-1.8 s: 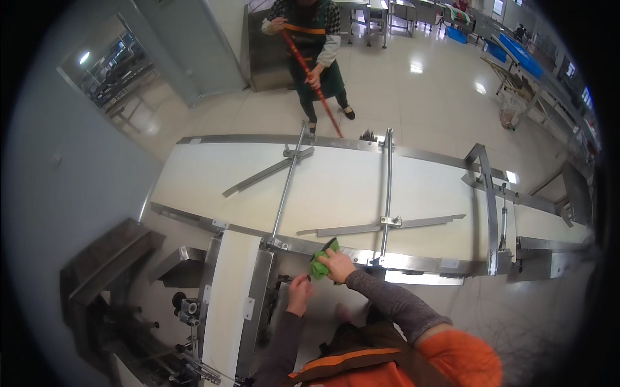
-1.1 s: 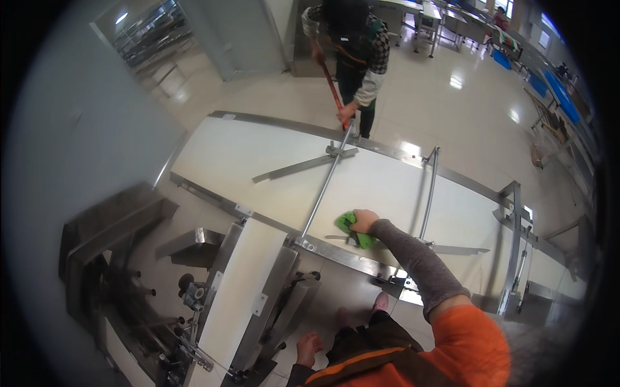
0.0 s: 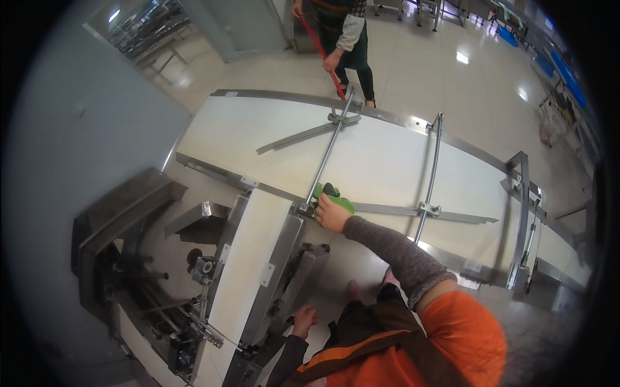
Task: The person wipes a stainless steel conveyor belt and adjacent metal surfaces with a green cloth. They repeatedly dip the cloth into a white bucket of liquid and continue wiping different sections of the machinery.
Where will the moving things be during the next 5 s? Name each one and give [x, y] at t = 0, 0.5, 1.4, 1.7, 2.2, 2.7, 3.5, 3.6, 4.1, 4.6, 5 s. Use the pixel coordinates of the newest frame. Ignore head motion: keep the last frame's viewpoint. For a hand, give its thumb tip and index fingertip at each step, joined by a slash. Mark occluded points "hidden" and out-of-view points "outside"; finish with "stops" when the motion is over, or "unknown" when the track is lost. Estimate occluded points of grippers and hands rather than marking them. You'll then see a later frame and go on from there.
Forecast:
green and dark grey cloth: [332, 198] [329, 205] [373, 288] [381, 285] [390, 290] [373, 279] [363, 227] [371, 229] [401, 287] [439, 249] [462, 278]
left hand: [314, 309]/[315, 306] [312, 311]/[313, 307] [345, 291]/[343, 284] [341, 271]/[337, 267] [333, 264]/[331, 261] [353, 276]/[354, 273] [376, 237]/[379, 223] [383, 244]/[390, 231] [388, 296]/[399, 290] [417, 288]/[415, 273] [414, 283]/[414, 261]
right hand: [326, 219]/[322, 214] [333, 219]/[323, 215] [376, 292]/[378, 282] [383, 293]/[385, 285] [394, 296]/[396, 287] [376, 288]/[379, 275] [392, 303]/[395, 293] [397, 305]/[400, 295] [401, 291]/[406, 274] [435, 259]/[441, 244] [455, 287]/[458, 280]

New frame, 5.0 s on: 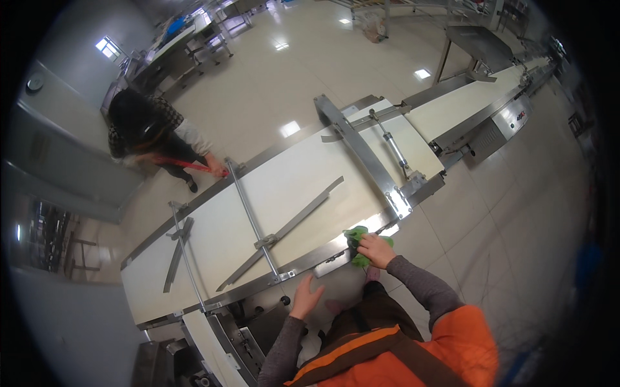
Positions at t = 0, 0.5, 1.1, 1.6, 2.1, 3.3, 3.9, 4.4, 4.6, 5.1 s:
green and dark grey cloth: [362, 246] [340, 247] [331, 235] [346, 225] [362, 241] [417, 191] [421, 167] [420, 178] [417, 176] [402, 152]
left hand: [324, 288]/[310, 273] [319, 289]/[306, 265] [321, 289]/[306, 262] [319, 291]/[304, 263] [320, 288]/[306, 260] [403, 206]/[412, 194] [357, 162]/[341, 157] [363, 167]/[344, 155] [369, 173]/[345, 159] [364, 179]/[338, 166]
right hand: [364, 256]/[359, 251] [345, 254]/[338, 250] [335, 248]/[325, 234] [356, 217]/[353, 207] [379, 246]/[380, 240] [415, 219]/[421, 203] [422, 174]/[426, 162] [411, 192]/[414, 173] [409, 187]/[410, 167] [400, 153]/[396, 142]

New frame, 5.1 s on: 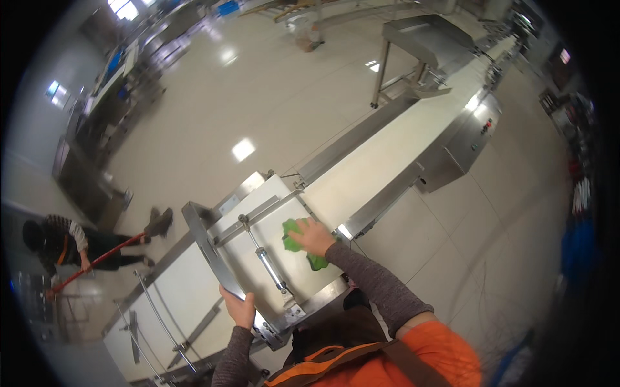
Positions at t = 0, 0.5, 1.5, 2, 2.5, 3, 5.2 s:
green and dark grey cloth: [302, 242] [386, 218] [374, 223] [330, 214] [382, 152] [354, 167] [258, 282]
left hand: [248, 295]/[221, 282] [252, 295]/[224, 285] [252, 286]/[226, 278] [252, 300]/[225, 292] [251, 300]/[225, 294] [252, 294]/[231, 293] [253, 336]/[245, 329]
right hand: [300, 243]/[292, 232] [390, 228]/[388, 209] [386, 231]/[380, 211] [334, 224]/[320, 205] [390, 151]/[385, 135] [353, 179]/[353, 161] [250, 281]/[251, 289]

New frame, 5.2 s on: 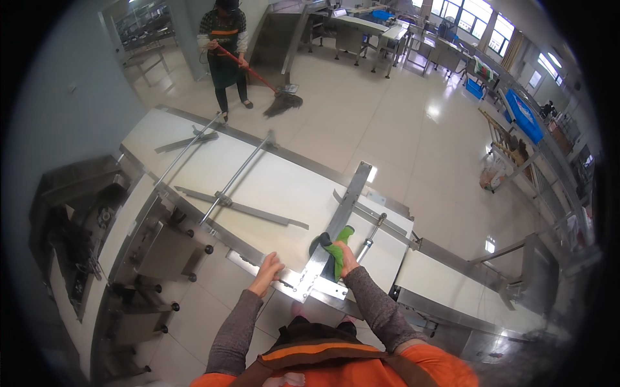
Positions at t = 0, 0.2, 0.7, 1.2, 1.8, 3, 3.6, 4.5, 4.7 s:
green and dark grey cloth: [335, 249] [331, 258] [332, 249] [316, 247] [345, 190] [361, 270] [370, 263] [378, 295] [415, 301]
left hand: [282, 265]/[275, 254] [274, 279]/[271, 268] [291, 260]/[291, 247] [318, 270]/[314, 259] [344, 205]/[344, 201] [361, 266]/[360, 254] [306, 274]/[299, 253] [297, 270]/[293, 247] [289, 268]/[286, 244]
right hand: [332, 242]/[325, 246] [327, 253]/[323, 258] [338, 246]/[329, 244] [323, 265]/[317, 245] [352, 207]/[350, 187] [359, 276]/[352, 261] [362, 274]/[368, 253] [379, 302]/[375, 295] [417, 308]/[417, 301]

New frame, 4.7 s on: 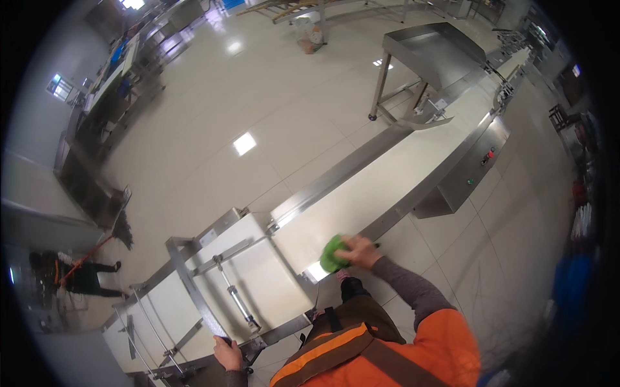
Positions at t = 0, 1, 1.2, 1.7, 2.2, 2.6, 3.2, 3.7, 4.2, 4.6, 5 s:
green and dark grey cloth: [337, 253] [346, 284] [371, 275] [391, 257] [384, 254] [315, 266] [400, 191] [449, 152] [478, 125] [470, 154] [461, 107]
left hand: [235, 344]/[214, 336] [324, 265]/[324, 265] [328, 250]/[327, 248] [335, 244]/[340, 227] [336, 237]/[338, 221] [324, 237]/[331, 221] [313, 240]/[323, 221] [318, 242]/[311, 228] [318, 241]/[314, 228] [323, 240]/[319, 229] [305, 260]/[302, 249]
right hand: [347, 255]/[338, 253] [350, 287]/[346, 272] [378, 277]/[375, 263] [398, 259]/[394, 247] [394, 263]/[390, 247] [324, 270]/[313, 262] [396, 192]/[396, 189] [447, 147]/[447, 145] [477, 125]/[477, 122] [474, 157]/[475, 151] [460, 109]/[465, 104]

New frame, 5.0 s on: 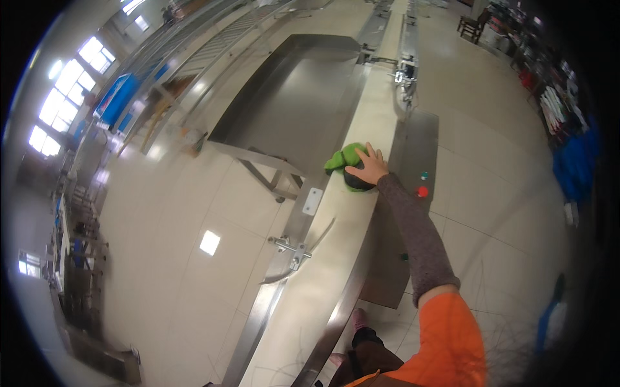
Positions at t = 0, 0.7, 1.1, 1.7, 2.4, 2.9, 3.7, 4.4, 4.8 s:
green and dark grey cloth: [351, 164] [369, 215] [337, 276] [247, 381] outside outside outside [322, 361] [364, 300]
left hand: outside outside/[268, 386] outside/[269, 384] outside outside outside outside [312, 362]/[314, 354] [341, 328]/[335, 316]
right hand: [349, 171]/[355, 153] [367, 231]/[367, 214] [340, 291]/[337, 276] [256, 386]/[245, 383] outside outside outside [314, 347]/[312, 346] [376, 300]/[367, 281]

